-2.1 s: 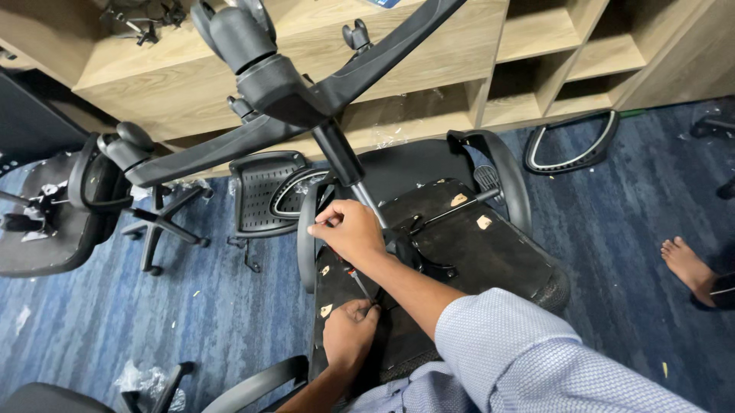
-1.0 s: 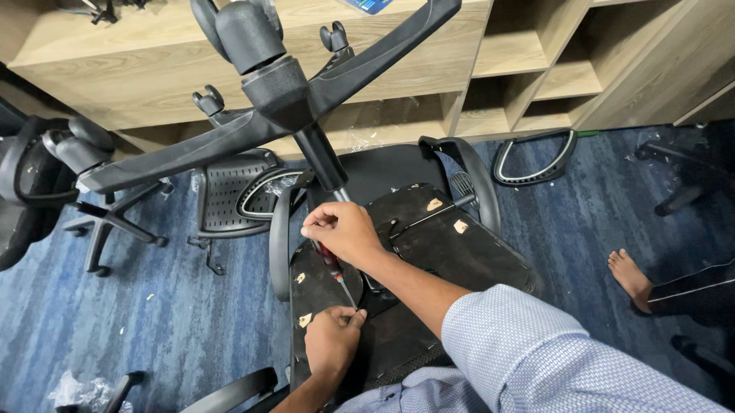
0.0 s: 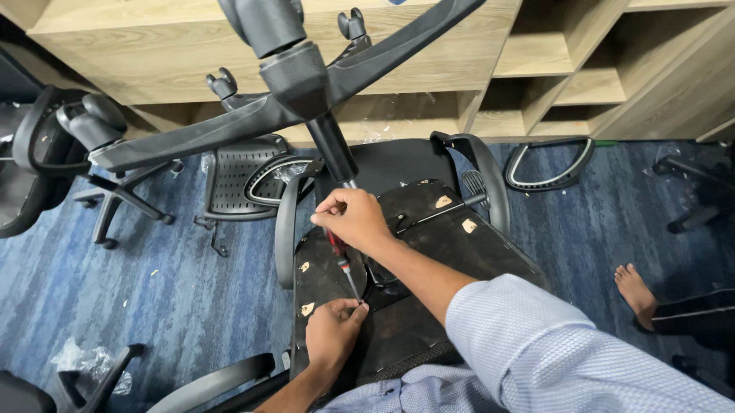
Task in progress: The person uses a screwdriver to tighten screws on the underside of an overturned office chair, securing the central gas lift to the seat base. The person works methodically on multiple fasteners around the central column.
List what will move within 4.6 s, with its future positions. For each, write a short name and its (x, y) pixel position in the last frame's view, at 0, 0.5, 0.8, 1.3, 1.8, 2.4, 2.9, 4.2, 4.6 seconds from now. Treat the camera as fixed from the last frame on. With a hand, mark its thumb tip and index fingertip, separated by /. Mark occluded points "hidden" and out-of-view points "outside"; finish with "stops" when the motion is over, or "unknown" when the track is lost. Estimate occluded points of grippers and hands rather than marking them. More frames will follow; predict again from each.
red and black screwdriver: (342, 260) (342, 263) (339, 261) (335, 262) (326, 264) (336, 259) (333, 259) (331, 261) (326, 262)
right hand: (316, 220)/(323, 212) (315, 221)/(324, 219) (317, 216)/(317, 216) (309, 221)/(311, 220) (296, 224)/(296, 225) (314, 216)/(315, 211) (304, 216)/(305, 217) (302, 225)/(307, 220) (294, 228)/(307, 223)

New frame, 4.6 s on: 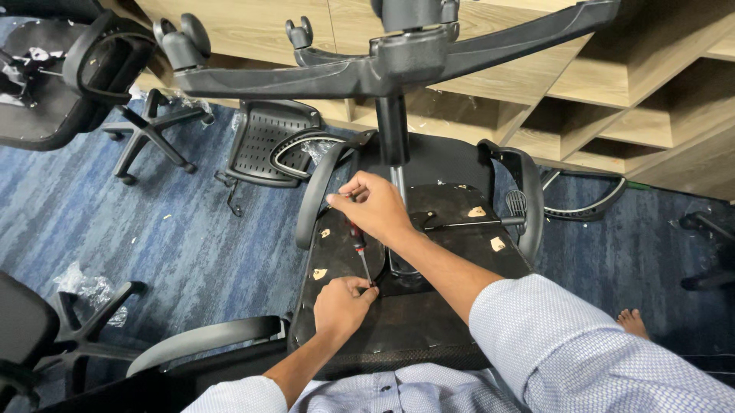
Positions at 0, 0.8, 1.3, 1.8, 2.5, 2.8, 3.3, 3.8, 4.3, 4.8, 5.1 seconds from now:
red and black screwdriver: (358, 243) (360, 242) (363, 244) (360, 243) (368, 244) (366, 245) (365, 250) (369, 247) (373, 248) stops
right hand: (334, 203)/(346, 200) (344, 196)/(343, 191) (349, 198)/(353, 189) (341, 195)/(345, 194) (352, 194)/(352, 191) (348, 198)/(353, 195) (334, 201)/(344, 200) (343, 202)/(355, 201) (348, 202)/(355, 199) (349, 198)/(358, 194) (359, 194)/(357, 190)

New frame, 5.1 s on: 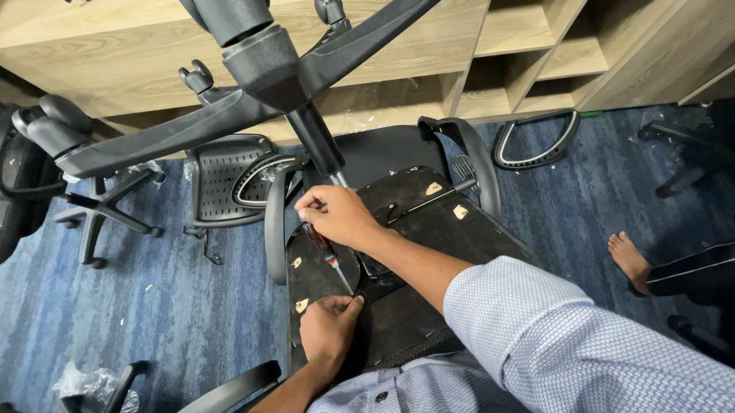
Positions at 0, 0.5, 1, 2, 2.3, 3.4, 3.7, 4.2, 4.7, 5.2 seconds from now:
right hand: (299, 213)/(298, 209) (295, 212)/(293, 210) (300, 207)/(297, 202) (290, 218)/(287, 209) (283, 220)/(293, 216) (298, 216)/(300, 208) (286, 222)/(292, 218) (278, 230)/(280, 227) (290, 219)/(290, 217) (288, 218)/(287, 218)

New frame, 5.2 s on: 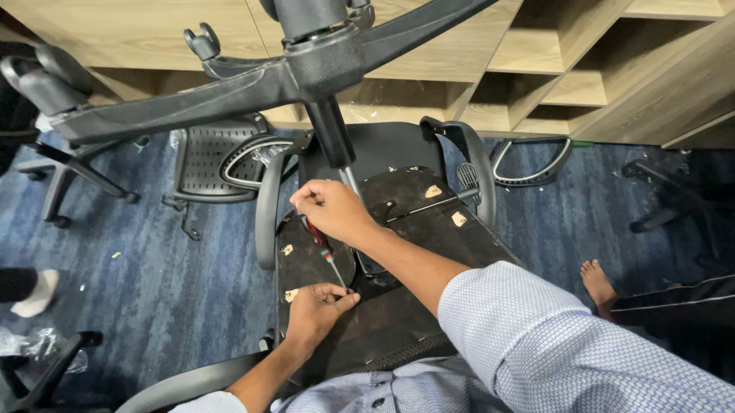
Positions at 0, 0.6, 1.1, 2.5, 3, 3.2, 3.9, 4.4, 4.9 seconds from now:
right hand: (297, 203)/(295, 203) (284, 212)/(295, 210) (285, 209)/(295, 206) (292, 209)/(292, 208) (279, 215)/(286, 208) (287, 213)/(291, 205) (295, 204)/(289, 200) stops

